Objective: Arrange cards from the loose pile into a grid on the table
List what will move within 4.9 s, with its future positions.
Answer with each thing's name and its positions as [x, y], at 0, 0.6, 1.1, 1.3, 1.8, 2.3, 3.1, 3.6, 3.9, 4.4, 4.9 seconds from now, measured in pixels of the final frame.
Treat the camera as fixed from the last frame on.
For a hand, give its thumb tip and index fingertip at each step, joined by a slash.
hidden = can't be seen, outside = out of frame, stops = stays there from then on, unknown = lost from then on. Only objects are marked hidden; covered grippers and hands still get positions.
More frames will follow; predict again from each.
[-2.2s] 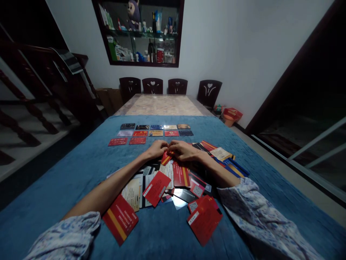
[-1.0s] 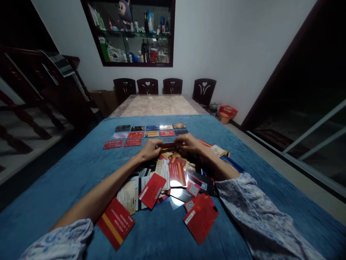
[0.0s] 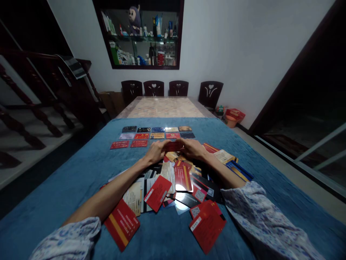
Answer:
red card with gold lettering: [173, 146] [173, 147] [173, 147] [174, 147] [175, 148] [175, 149] [177, 149] [177, 150] [177, 149] [178, 150] [179, 152]
left hand: [164, 150]/[170, 143] [165, 151]/[171, 141] [165, 151]/[171, 142] [167, 151]/[171, 141] [169, 154]/[171, 144] [169, 153]/[172, 143] [168, 154]/[173, 144] [168, 156]/[174, 145] [168, 154]/[174, 145] [169, 154]/[176, 146] [169, 153]/[176, 149]
right hand: [181, 150]/[176, 142] [181, 151]/[174, 143] [180, 152]/[173, 140] [180, 152]/[174, 139] [181, 154]/[177, 143] [181, 154]/[179, 145] [182, 155]/[180, 146] [184, 154]/[182, 147] [186, 153]/[181, 144] [184, 154]/[181, 145] [184, 156]/[182, 149]

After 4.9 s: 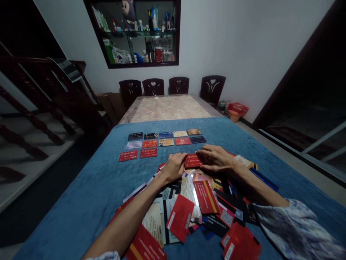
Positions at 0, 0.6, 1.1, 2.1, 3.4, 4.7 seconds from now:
red card with gold lettering: [193, 161] [192, 161] [191, 158] [164, 154] [149, 154] [150, 156]
left hand: [183, 163]/[189, 157] [182, 163]/[188, 156] [180, 161]/[187, 153] [156, 159]/[160, 149] [142, 158]/[146, 151] [148, 156]/[151, 155]
right hand: [200, 166]/[196, 157] [200, 165]/[196, 158] [198, 162]/[195, 153] [169, 159]/[168, 151] [155, 158]/[155, 154] [168, 157]/[163, 155]

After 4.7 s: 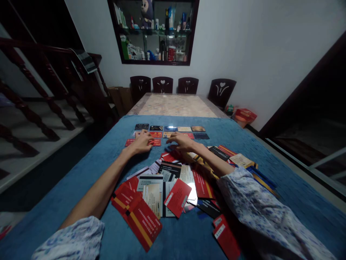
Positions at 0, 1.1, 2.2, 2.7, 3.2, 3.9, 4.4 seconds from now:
left hand: [152, 144]/[154, 144] [166, 160]/[170, 157] [161, 160]/[166, 147] [167, 155]/[169, 154] [166, 157]/[170, 157] [162, 158]/[168, 156] [163, 158]/[166, 161]
right hand: [171, 147]/[166, 145] [180, 158]/[177, 157] [180, 151]/[175, 147] [177, 151]/[175, 152] [175, 156]/[173, 156] stops

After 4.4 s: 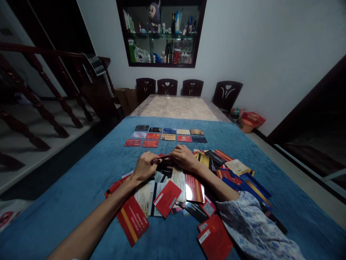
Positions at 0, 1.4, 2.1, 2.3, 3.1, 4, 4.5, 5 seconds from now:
red card with pale print: [164, 157] [169, 153] [175, 149] [178, 146] [186, 136] [188, 136] [191, 138] [191, 138]
left hand: [158, 160]/[161, 162] [159, 155]/[162, 149] [167, 154]/[169, 146] [170, 152]/[172, 144] [178, 142]/[180, 139] [178, 141]/[180, 139] [179, 140]/[181, 140] [188, 142]/[190, 141]
right hand: [171, 157]/[169, 158] [177, 154]/[170, 146] [180, 155]/[176, 144] [183, 153]/[180, 142] [190, 142]/[188, 139] [190, 141]/[188, 139] [198, 142]/[194, 138] [215, 149]/[211, 147]

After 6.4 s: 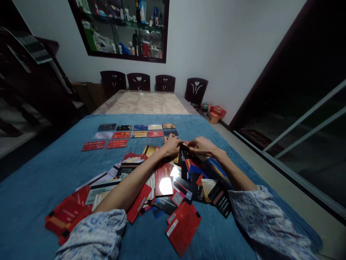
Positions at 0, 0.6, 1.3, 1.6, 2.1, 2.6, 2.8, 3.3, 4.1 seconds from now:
black card with white text: [184, 145] [186, 142] [184, 138] [183, 139] [176, 141] [163, 141] [158, 142] [144, 142] [121, 135]
left hand: [179, 146]/[184, 146] [177, 142]/[181, 143] [174, 140]/[180, 135] [175, 140]/[179, 134] [170, 146]/[173, 136] [157, 148]/[160, 139] [150, 148]/[155, 138] [136, 148]/[141, 139] [114, 144]/[121, 135]
right hand: [189, 148]/[189, 151] [194, 143]/[188, 142] [191, 142]/[186, 135] [189, 145]/[184, 134] [181, 146]/[179, 136] [171, 148]/[167, 139] [165, 148]/[162, 139] [151, 148]/[149, 139] [128, 142]/[128, 135]

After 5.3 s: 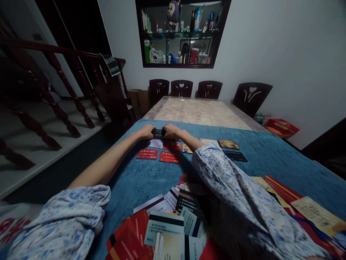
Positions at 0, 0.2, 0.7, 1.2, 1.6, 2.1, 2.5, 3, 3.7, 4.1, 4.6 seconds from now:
loose pile of assorted cards: [205, 227] [205, 227] [205, 227] [205, 227] [205, 227] [205, 227] [205, 227] [205, 227] [227, 225] [226, 216] [226, 210]
left hand: [151, 136]/[157, 133] [151, 136]/[157, 134] [151, 137]/[156, 133] [149, 136]/[155, 129] [149, 141]/[157, 134] [162, 163]/[172, 156] [175, 184]/[188, 181] [188, 214]/[202, 212] outside outside outside
right hand: [163, 137]/[164, 134] [164, 138]/[163, 135] [164, 138]/[161, 134] [166, 139]/[160, 130] [171, 142]/[165, 136] [180, 162]/[176, 160] [191, 180]/[186, 176] [204, 198]/[193, 193] outside outside/[197, 245] outside/[193, 218]

